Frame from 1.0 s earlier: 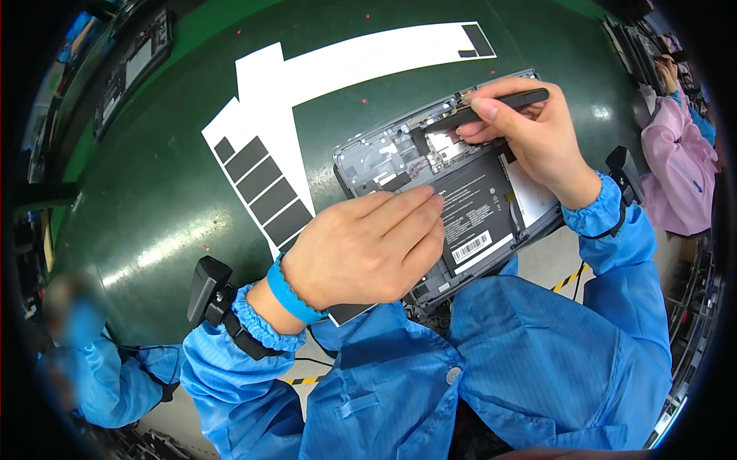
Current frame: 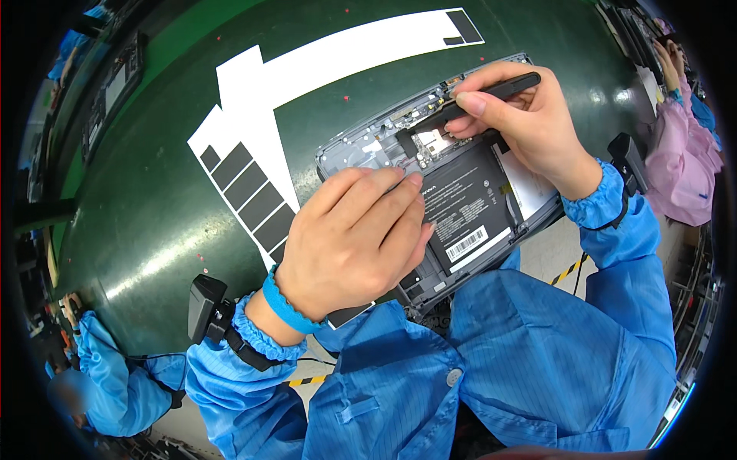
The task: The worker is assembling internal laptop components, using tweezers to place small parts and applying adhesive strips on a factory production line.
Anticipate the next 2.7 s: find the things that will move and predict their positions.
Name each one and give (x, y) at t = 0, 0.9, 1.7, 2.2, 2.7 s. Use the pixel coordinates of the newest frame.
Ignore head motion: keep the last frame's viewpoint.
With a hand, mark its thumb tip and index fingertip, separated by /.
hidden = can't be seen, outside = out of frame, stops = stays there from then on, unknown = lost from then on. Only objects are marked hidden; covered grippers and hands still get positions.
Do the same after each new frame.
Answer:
black tweezers: (479, 100) (475, 103) (232, 98) (225, 116) (558, 23)
small black adhesive patch: (211, 158) (211, 158) (211, 158) (209, 164) (531, 27)
left hand: (405, 223)/(415, 202) (406, 228)/(423, 159) (248, 172)/(209, 150) (249, 170)/(213, 149) (392, 162)/(376, 108)
right hand: (467, 98)/(451, 91) (463, 104)/(447, 94) (215, 107)/(227, 101) (211, 129)/(215, 118) (535, 19)/(511, 10)

